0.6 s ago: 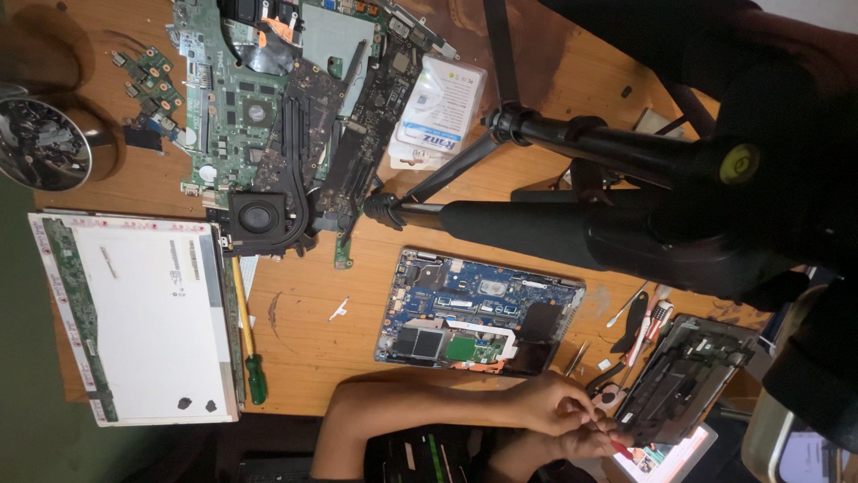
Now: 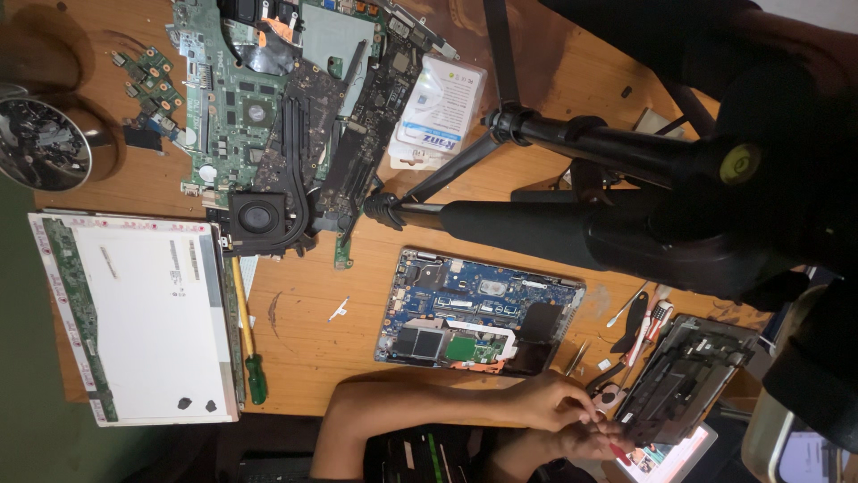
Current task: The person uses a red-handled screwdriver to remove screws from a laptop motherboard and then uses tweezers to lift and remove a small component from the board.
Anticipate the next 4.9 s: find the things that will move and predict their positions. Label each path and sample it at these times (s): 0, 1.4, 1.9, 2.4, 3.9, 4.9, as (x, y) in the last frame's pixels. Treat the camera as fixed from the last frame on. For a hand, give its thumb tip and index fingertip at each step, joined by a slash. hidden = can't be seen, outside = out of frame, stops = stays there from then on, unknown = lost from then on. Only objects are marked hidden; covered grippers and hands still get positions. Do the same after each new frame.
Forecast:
right hand: (616, 461)/(605, 414) (641, 480)/(622, 432) (615, 447)/(621, 425) (620, 443)/(633, 436) (620, 443)/(636, 451) (590, 390)/(595, 392)

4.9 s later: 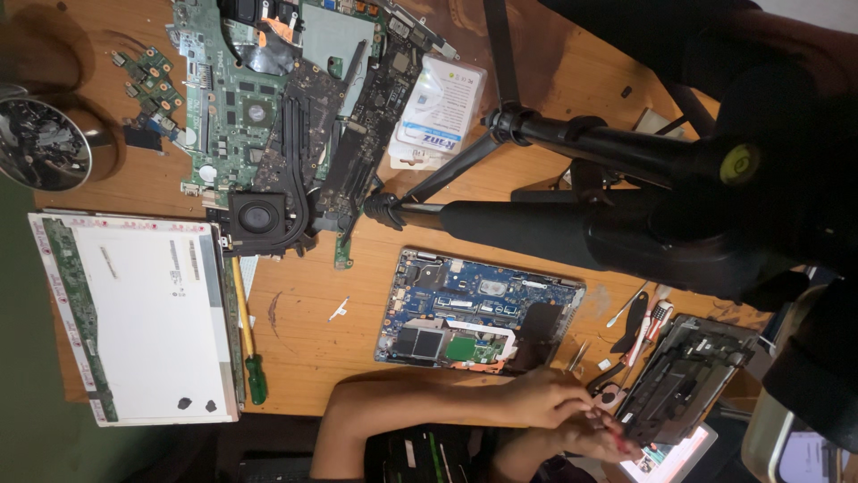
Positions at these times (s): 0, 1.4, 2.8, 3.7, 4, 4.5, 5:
red-handled screwdriver: (613, 436) (612, 414) (611, 412) (609, 322) (603, 312) (595, 309) (592, 307)
left hand: (586, 408)/(589, 407) (598, 421)/(603, 413) (586, 409)/(596, 392) (529, 307)/(531, 293) (527, 307)/(526, 290) (523, 311)/(523, 302) (524, 309)/(524, 294)
right hand: (590, 390)/(595, 391) (597, 393)/(589, 392) (604, 399)/(595, 396) (615, 323)/(593, 313) (606, 309)/(590, 300) (586, 301)/(580, 294) (579, 305)/(578, 298)

